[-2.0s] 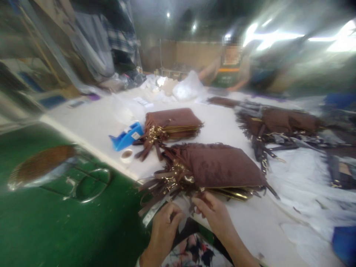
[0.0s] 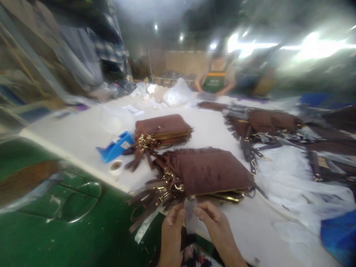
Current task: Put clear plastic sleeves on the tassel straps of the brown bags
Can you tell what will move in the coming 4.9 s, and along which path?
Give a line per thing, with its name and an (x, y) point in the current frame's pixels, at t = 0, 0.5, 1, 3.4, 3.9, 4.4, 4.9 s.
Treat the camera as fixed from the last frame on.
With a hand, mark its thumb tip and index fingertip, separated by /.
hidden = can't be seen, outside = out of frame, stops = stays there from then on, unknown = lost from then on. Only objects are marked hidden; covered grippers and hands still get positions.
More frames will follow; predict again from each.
left hand: (185, 208)/(188, 204) (189, 200)/(188, 200) (191, 198)/(190, 204) unknown
right hand: (198, 208)/(196, 213) (197, 205)/(196, 209) (198, 204)/(195, 205) outside outside outside (205, 208)/(199, 213)

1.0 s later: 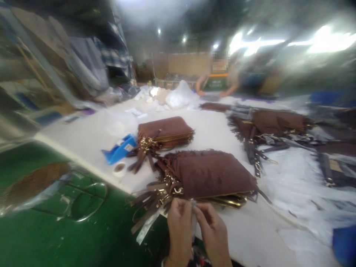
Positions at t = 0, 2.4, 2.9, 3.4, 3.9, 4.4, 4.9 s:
clear plastic sleeve: (194, 221) hidden hidden hidden (192, 225) (187, 222) (187, 227)
right hand: (196, 208)/(194, 208) outside outside outside (203, 212)/(197, 216) (198, 207)/(190, 210) (199, 208)/(192, 212)

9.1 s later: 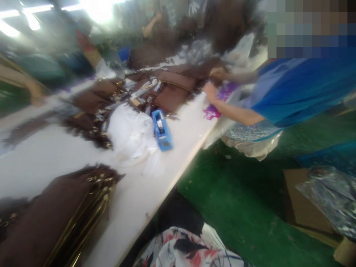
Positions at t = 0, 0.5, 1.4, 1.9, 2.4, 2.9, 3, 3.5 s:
brown fringed bag with tassel strap: (56, 217) (56, 217) (56, 217) (28, 248) outside stops

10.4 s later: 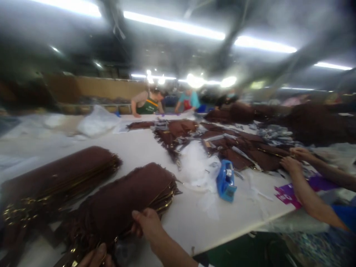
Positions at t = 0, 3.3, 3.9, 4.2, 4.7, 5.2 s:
clear plastic sleeve: hidden hidden (204, 190) (205, 190) (201, 197) (196, 206)
brown fringed bag with tassel strap: (128, 199) (135, 193) stops
right hand: (133, 207)/(133, 221) (202, 179)/(202, 182) (201, 181)/(202, 181) (208, 183)/(206, 185) (205, 202)/(208, 210) (202, 204)/(200, 213)

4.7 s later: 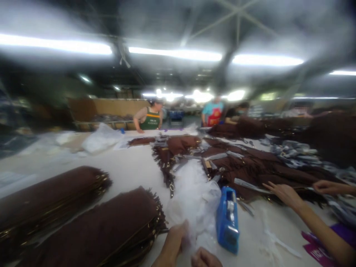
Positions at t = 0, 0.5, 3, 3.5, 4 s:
clear plastic sleeve: (188, 242) (174, 263) outside outside outside
right hand: (192, 254)/(196, 266) (184, 259)/outside outside outside outside

